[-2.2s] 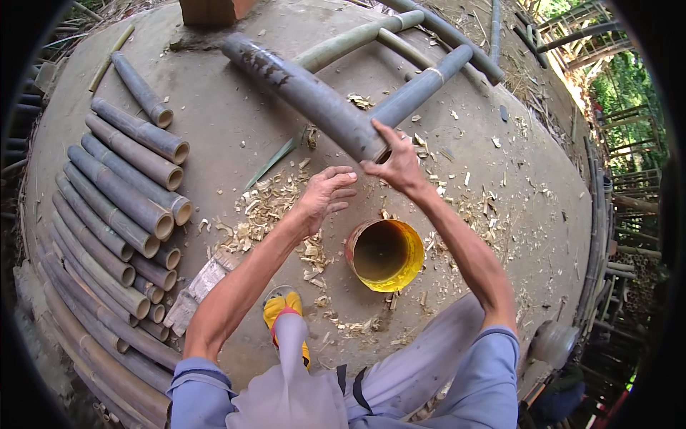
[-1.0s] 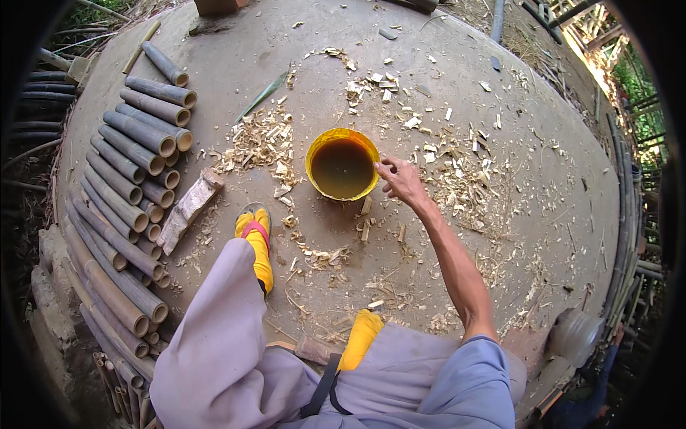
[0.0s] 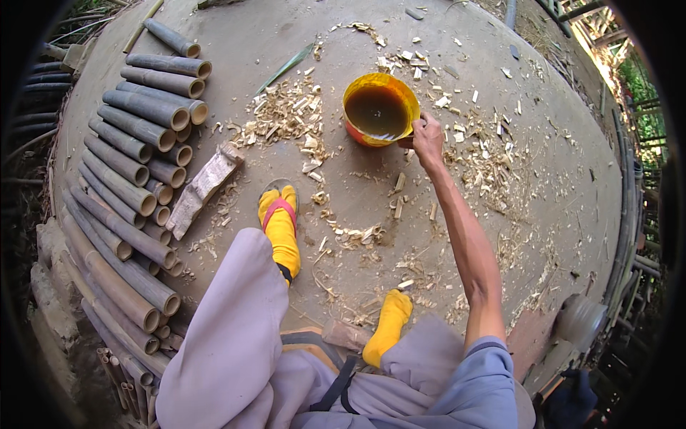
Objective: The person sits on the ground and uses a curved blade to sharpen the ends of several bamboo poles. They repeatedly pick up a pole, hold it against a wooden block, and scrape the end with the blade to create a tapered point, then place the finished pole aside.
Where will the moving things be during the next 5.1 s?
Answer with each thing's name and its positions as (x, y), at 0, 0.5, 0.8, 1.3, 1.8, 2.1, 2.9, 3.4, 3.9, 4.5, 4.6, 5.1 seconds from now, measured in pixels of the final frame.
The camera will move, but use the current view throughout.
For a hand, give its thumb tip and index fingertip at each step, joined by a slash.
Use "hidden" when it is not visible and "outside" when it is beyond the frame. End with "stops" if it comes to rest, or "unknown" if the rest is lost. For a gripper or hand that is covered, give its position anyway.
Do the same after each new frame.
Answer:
wooden log mallet: (347, 336) (347, 336) (347, 336) (375, 358) (397, 374) (399, 367) stops
small dark stone: hidden hidden hidden (412, 292) (412, 292) (412, 292) (413, 291) (477, 346) (513, 340) hidden hidden hidden
right hand: (417, 120)/(413, 114) (424, 183)/(429, 164) (480, 334)/(483, 316) (378, 350)/(393, 335) (366, 368)/(378, 357) (358, 348)/(356, 341) (404, 274)/(408, 270) (473, 321)/(475, 319) (505, 318)/(516, 311) (533, 385)/(548, 364) (465, 393)/(467, 379) (407, 356)/(401, 325)

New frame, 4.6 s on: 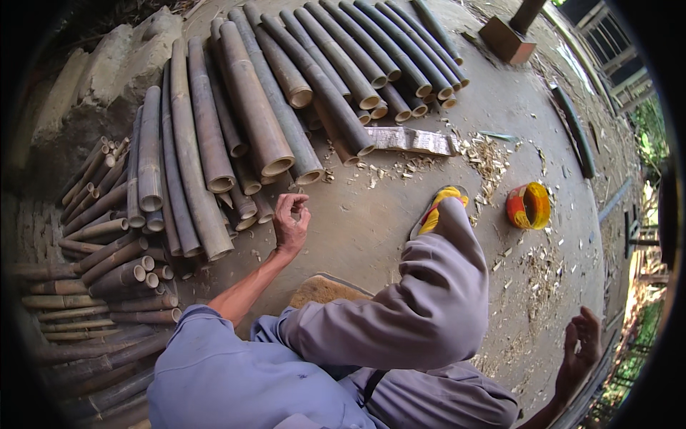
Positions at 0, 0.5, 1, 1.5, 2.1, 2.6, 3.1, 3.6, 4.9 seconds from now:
pale wooden plank: (409, 140) (409, 140) (409, 140) (414, 143) (466, 248) (477, 291) (473, 288) (481, 291) (481, 291)
small brown wood block: (438, 416) (438, 416) (438, 416) (438, 416) (419, 414) (496, 303) (483, 302) stops
curved machete with grey handle: outside outside outside outside outside outside outside outside (513, 350)
left hand: (304, 209)/(304, 199) (343, 269)/(344, 264) (390, 204)/(396, 185) (392, 151)/(395, 123) (432, 245)/(456, 227) (449, 275)/(475, 267) (440, 268)/(470, 261) (430, 230)/(444, 222) (431, 111)/(434, 93)
right hand: (573, 330)/(584, 310) (528, 324)/(538, 301) (519, 369)/(529, 359) (389, 397)/(397, 398) (384, 403)/(395, 413) (460, 305)/(474, 308) (457, 333)/(469, 339) (415, 414)/(420, 428) (474, 361)/(482, 364)

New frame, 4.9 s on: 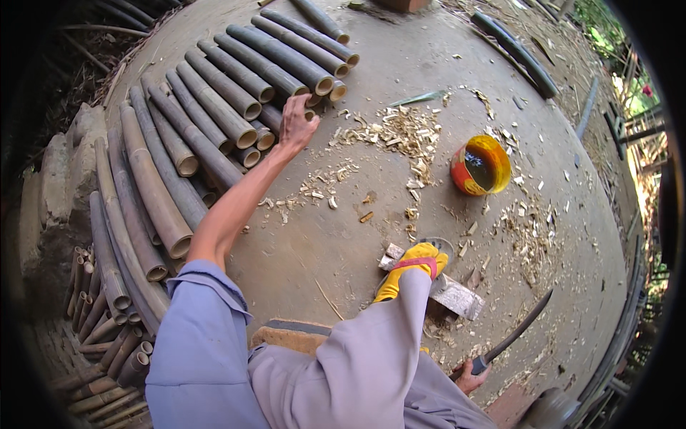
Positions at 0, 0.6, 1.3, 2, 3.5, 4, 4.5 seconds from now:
curved machete with grey handle: (512, 336) (491, 330) (474, 263) (467, 282) stops
dark grey bamboo pole: (319, 18) (319, 18) (319, 18) (319, 18) (319, 18) (327, 19) (333, 26)
left hand: (316, 116)/(309, 95) (348, 195)/(354, 175) (262, 270)/(257, 254) (281, 241)/(280, 229) (297, 207)/(290, 186) stops
right hand: (470, 358)/(483, 358) (452, 360)/(469, 358) (393, 329)/(403, 319) (409, 334)/(416, 326) (345, 51)/(358, 44) (339, 40)/(357, 35) (361, 50)/(367, 39)

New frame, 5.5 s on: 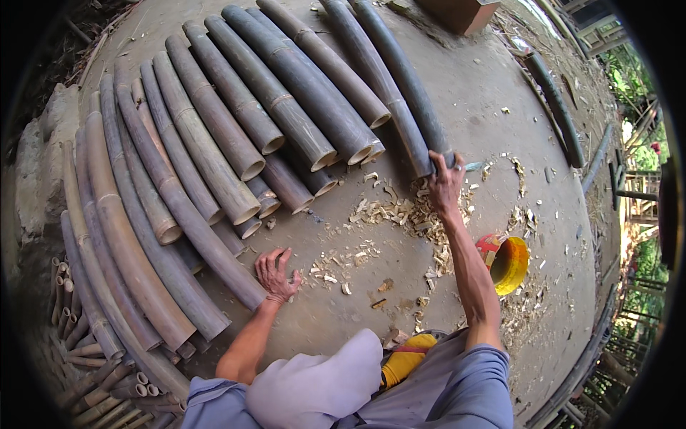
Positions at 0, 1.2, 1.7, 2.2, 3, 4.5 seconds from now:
curved machete with grey handle: (456, 366) (456, 366) (456, 366) (456, 366) (430, 339) (479, 367)
brown bamboo pole: (327, 60) (393, 127) (396, 161) (431, 337) (426, 303) (480, 330)
grey bamboo pole: (384, 84) (420, 121) stops
dark grey bamboo pole: (407, 77) (440, 122) stops
left hand: (294, 272)/(288, 250) (293, 268)/(288, 246) (290, 263)/(284, 241) (320, 264)/(314, 249) (465, 357)/(466, 326) (522, 383)/(527, 356)
right hand: (434, 170)/(433, 153) (422, 225)/(418, 209) (399, 258)/(424, 249) (431, 406)/(418, 391) (404, 382)/(419, 380) (439, 398)/(448, 399)

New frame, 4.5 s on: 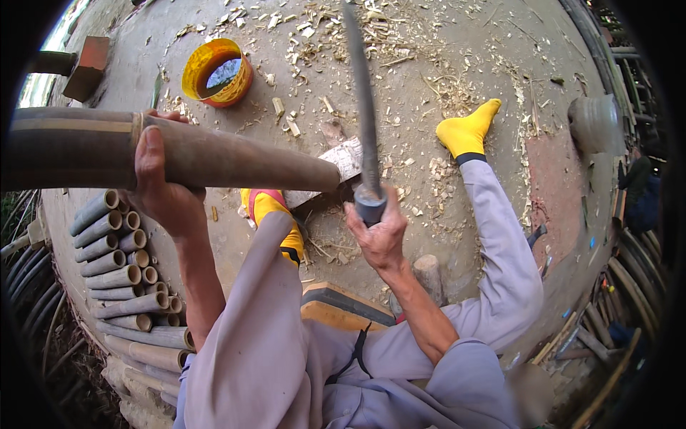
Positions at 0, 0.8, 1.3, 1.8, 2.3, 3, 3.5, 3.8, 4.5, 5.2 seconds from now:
curved machete with grey handle: (364, 118) (339, 142) (349, 118) (394, 111) (391, 134) (338, 149) (335, 147) (324, 150) (335, 137) (352, 178)
brown bamboo pole: (177, 153) (164, 173) (160, 178) (162, 192) (163, 195) (163, 190) (162, 198) (164, 199) (164, 199) (161, 194)
left hand: (147, 135)/(156, 111) (138, 167)/(137, 128) (140, 184)/(129, 133) (135, 211)/(123, 150) (135, 220)/(126, 147) (126, 190)/(134, 153) (129, 215)/(116, 161) (126, 219)/(117, 163) (110, 214)/(114, 176) (117, 215)/(105, 166)
right hand: (350, 206)/(371, 192) (346, 214)/(358, 199) (345, 204)/(361, 185) (350, 202)/(365, 188) (343, 213)/(357, 197) (350, 205)/(364, 191) (353, 206)/(364, 195) (351, 209)/(362, 196) (357, 200)/(367, 185) (347, 199)/(358, 185)

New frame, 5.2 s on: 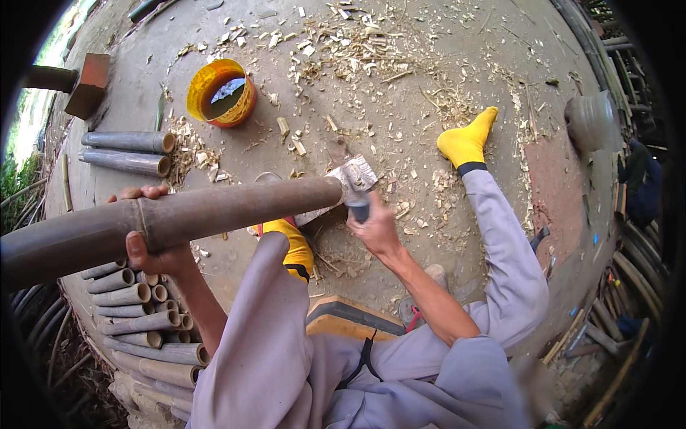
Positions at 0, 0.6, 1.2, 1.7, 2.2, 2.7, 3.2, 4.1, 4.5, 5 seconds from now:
curved machete with grey handle: (354, 193) (325, 161) (356, 115) (387, 115) (425, 111) (405, 129) (356, 196) (321, 166) (385, 127) (340, 160)
brown bamboo pole: (171, 220) (167, 213) (172, 220) (173, 231) (173, 228) (173, 231) (180, 237) (177, 248) (175, 250) (163, 235)
left hand: (131, 242)/(114, 194) (124, 229)/(126, 187) (129, 240)/(113, 203) (136, 264)/(114, 210) (114, 238)/(122, 205) (118, 247)/(119, 208) (129, 275)/(109, 222) (140, 304)/(107, 230) (146, 308)/(109, 238) (144, 245)/(144, 219)
right hand: (350, 214)/(360, 200) (351, 227)/(361, 209) (352, 214)/(367, 197) (354, 215)/(369, 200) (355, 216)/(374, 203) (350, 215)/(360, 201) (352, 218)/(359, 206) (355, 230)/(356, 215) (359, 227)/(366, 213) (363, 231)/(368, 224)

